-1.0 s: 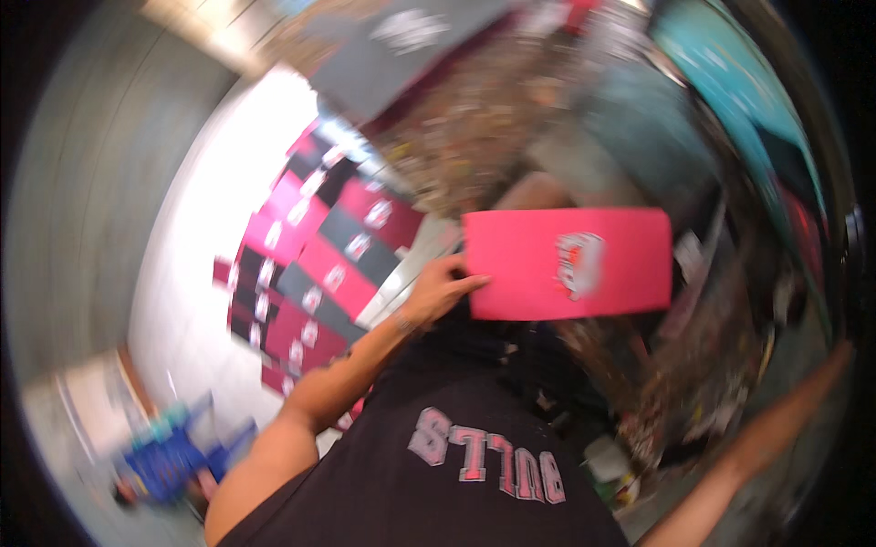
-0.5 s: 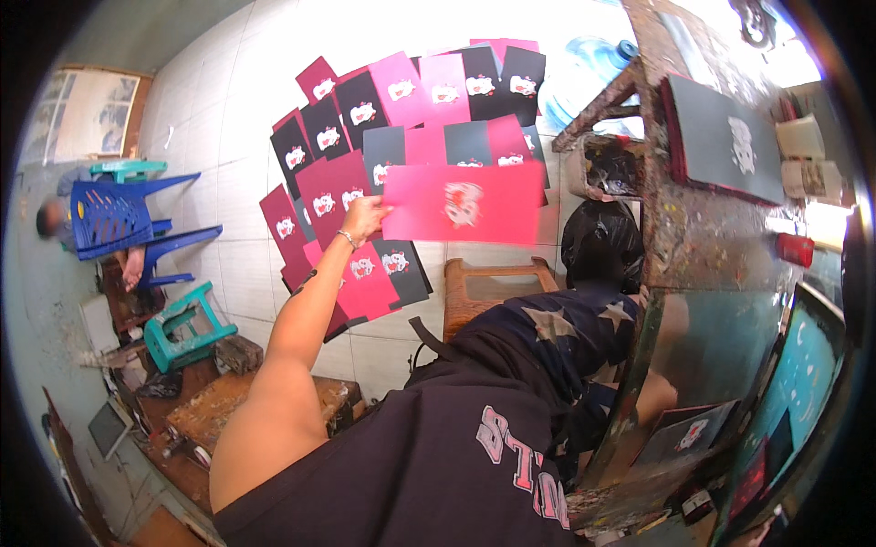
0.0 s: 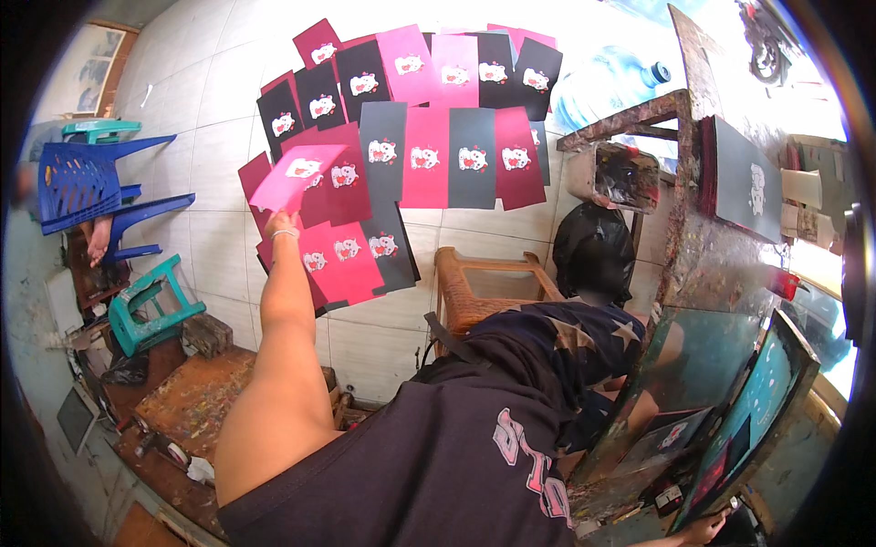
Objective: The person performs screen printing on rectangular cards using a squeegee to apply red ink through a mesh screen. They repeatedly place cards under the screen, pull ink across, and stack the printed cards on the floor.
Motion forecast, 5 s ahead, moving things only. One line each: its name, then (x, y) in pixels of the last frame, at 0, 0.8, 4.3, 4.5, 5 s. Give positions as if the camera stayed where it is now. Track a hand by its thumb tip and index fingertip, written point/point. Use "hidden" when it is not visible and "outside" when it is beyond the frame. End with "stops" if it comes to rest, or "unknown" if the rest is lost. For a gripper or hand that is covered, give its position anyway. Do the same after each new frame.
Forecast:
pink printed card: (298, 175) (268, 187) hidden hidden hidden
wood-framed mesh printing screen: (746, 414) (740, 423) (760, 442) (759, 455) (701, 404)
clear plastic sheet: hidden hidden (660, 486) (662, 528) (662, 528)
left hand: (280, 207)/(277, 208) (345, 218)/(336, 223) (658, 496)/(646, 486) (687, 506)/(728, 491) (656, 390)/(677, 384)
right hand: (728, 509)/(722, 511) (721, 502)/(723, 497) (763, 510)/(747, 514) (753, 506)/(734, 513) (648, 448)/(660, 448)

